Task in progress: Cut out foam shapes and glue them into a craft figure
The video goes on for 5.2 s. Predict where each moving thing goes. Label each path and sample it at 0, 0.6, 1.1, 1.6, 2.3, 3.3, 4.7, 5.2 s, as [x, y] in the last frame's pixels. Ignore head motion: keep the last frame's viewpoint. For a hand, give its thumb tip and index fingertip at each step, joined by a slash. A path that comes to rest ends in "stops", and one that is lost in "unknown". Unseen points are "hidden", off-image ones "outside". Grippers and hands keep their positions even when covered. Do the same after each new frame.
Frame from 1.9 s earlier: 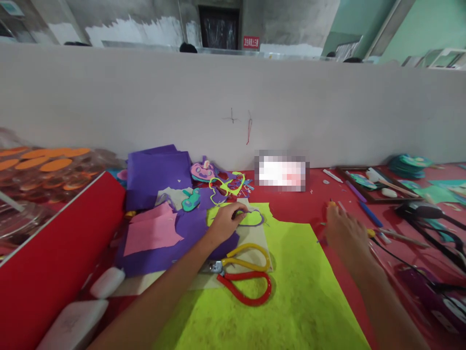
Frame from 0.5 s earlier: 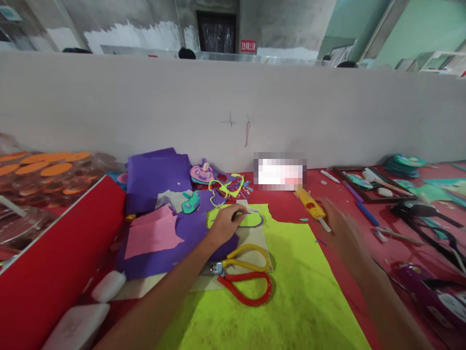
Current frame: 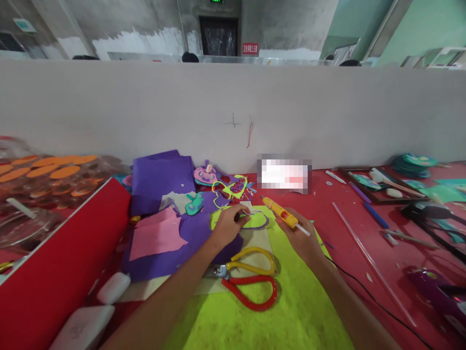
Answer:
yellow hot glue gun: [282, 214] [291, 209] [282, 218] [269, 228] [272, 226] [287, 220] [274, 227] [279, 225]
small neon yellow foam cutout: [253, 221] [254, 222] [243, 208] stops
left hand: [247, 218]/[249, 216] [250, 221]/[250, 221] [236, 209]/[239, 208] [241, 218]/[242, 218] stops
right hand: [278, 216]/[278, 216] [280, 215]/[279, 220] [275, 224]/[276, 230] [266, 232]/[264, 234] [269, 231]/[269, 234] [281, 227]/[298, 242] [270, 234]/[268, 234] [274, 231]/[277, 235]

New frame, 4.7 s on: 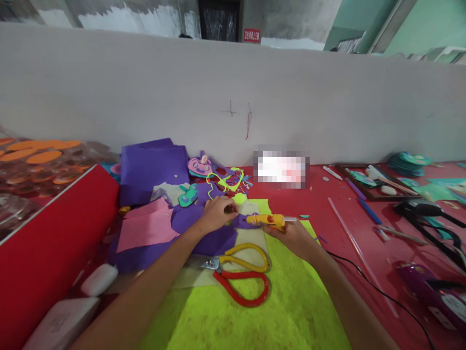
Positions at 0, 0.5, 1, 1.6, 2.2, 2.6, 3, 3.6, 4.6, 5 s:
yellow hot glue gun: [269, 221] [274, 218] [285, 217] [268, 219] [269, 220] [268, 219] [275, 217] [269, 222] [275, 220] [282, 219]
right hand: [264, 227]/[262, 227] [268, 225]/[271, 229] [279, 223]/[283, 228] [268, 227]/[266, 226] [266, 225]/[268, 229] [265, 224]/[266, 227] [270, 222]/[280, 231] [267, 227]/[267, 229] [272, 224]/[276, 228] [277, 224]/[281, 228]

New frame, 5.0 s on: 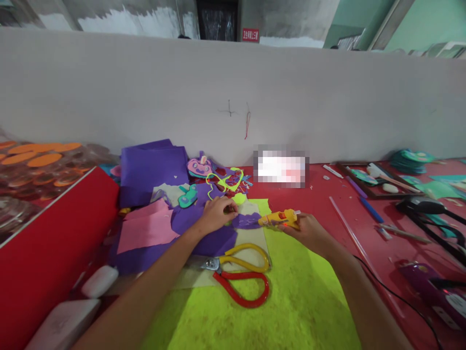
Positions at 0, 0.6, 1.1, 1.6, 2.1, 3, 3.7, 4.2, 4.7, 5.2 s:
yellow hot glue gun: [282, 219] [277, 221] [283, 219] [280, 221] [286, 220] [272, 222] [272, 223] [270, 226] [290, 217] [314, 217]
left hand: [236, 213]/[235, 213] [236, 213]/[236, 213] [236, 213]/[235, 213] [236, 213]/[236, 213] [236, 213]/[236, 213] [236, 213]/[236, 213] [225, 200]/[228, 201] [229, 204]/[231, 198] [228, 202]/[232, 199] [228, 199]/[231, 198]
right hand: [277, 224]/[282, 227] [273, 227]/[274, 227] [277, 225]/[276, 222] [275, 229]/[276, 226] [280, 225]/[281, 225] [266, 227]/[277, 227] [267, 228]/[275, 228] [271, 233]/[270, 226] [296, 223]/[298, 216] [316, 223]/[321, 217]

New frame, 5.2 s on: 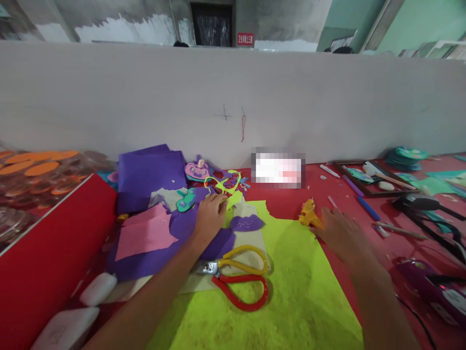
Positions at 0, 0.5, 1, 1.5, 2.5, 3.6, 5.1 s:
small neon yellow foam cutout: [234, 200] [247, 208] [249, 215] [249, 219] [248, 223] [249, 216] [250, 214]
small purple foam cutout: [247, 224] [247, 224] [247, 224] [247, 224] [248, 228] [249, 212] [250, 209]
left hand: [225, 201]/[229, 201] [238, 208]/[235, 212] [243, 212]/[232, 222] [242, 212]/[233, 221] [237, 218]/[236, 217] [247, 214]/[244, 213] [241, 206]/[242, 205]
right hand: [314, 223]/[319, 217] [257, 207]/[256, 200] [258, 211]/[258, 207] [258, 212]/[258, 211] [256, 216]/[254, 216] [252, 217]/[255, 218] [254, 213]/[258, 217]

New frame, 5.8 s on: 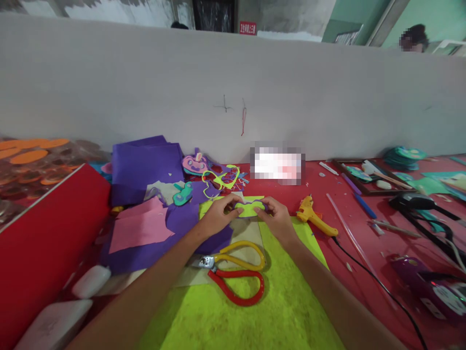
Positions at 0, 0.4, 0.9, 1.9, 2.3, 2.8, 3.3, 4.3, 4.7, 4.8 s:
left hand: [242, 208]/[242, 204] [241, 209]/[243, 205] [241, 209]/[243, 206] [243, 211]/[243, 206] [242, 209]/[244, 205] [243, 206]/[239, 209] [239, 213]/[245, 209] [235, 199]/[238, 201] [234, 198]/[235, 200] [232, 197]/[234, 195]
right hand: [255, 208]/[256, 207] [257, 206]/[259, 205] [258, 206]/[265, 199] [254, 209]/[254, 203] [254, 210]/[254, 208] stops

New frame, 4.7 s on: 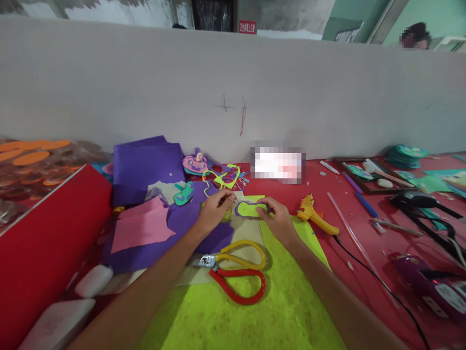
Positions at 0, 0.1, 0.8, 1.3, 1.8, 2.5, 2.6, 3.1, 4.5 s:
small purple foam cutout: [249, 204] [249, 204] [248, 214] [248, 215] [249, 211] [249, 210] [249, 210] [251, 224] [251, 224]
red and yellow handled scissors: [224, 266] [224, 266] [224, 266] [224, 266] [224, 266] [224, 266] [224, 266] [224, 266] [229, 257]
left hand: [235, 197]/[236, 199] [233, 196]/[234, 194] [247, 213]/[245, 212] [245, 216]/[246, 215] [245, 214]/[247, 212] [246, 215]/[249, 201] [245, 215]/[249, 201] [239, 201]/[239, 204] [200, 194]/[202, 180]
right hand: [258, 208]/[256, 207] [258, 208]/[256, 207] [252, 212]/[255, 215] [250, 213]/[250, 214] [249, 215]/[251, 213] [249, 214]/[249, 204] [249, 214]/[249, 204] [259, 205]/[261, 209] [243, 261]/[231, 247]

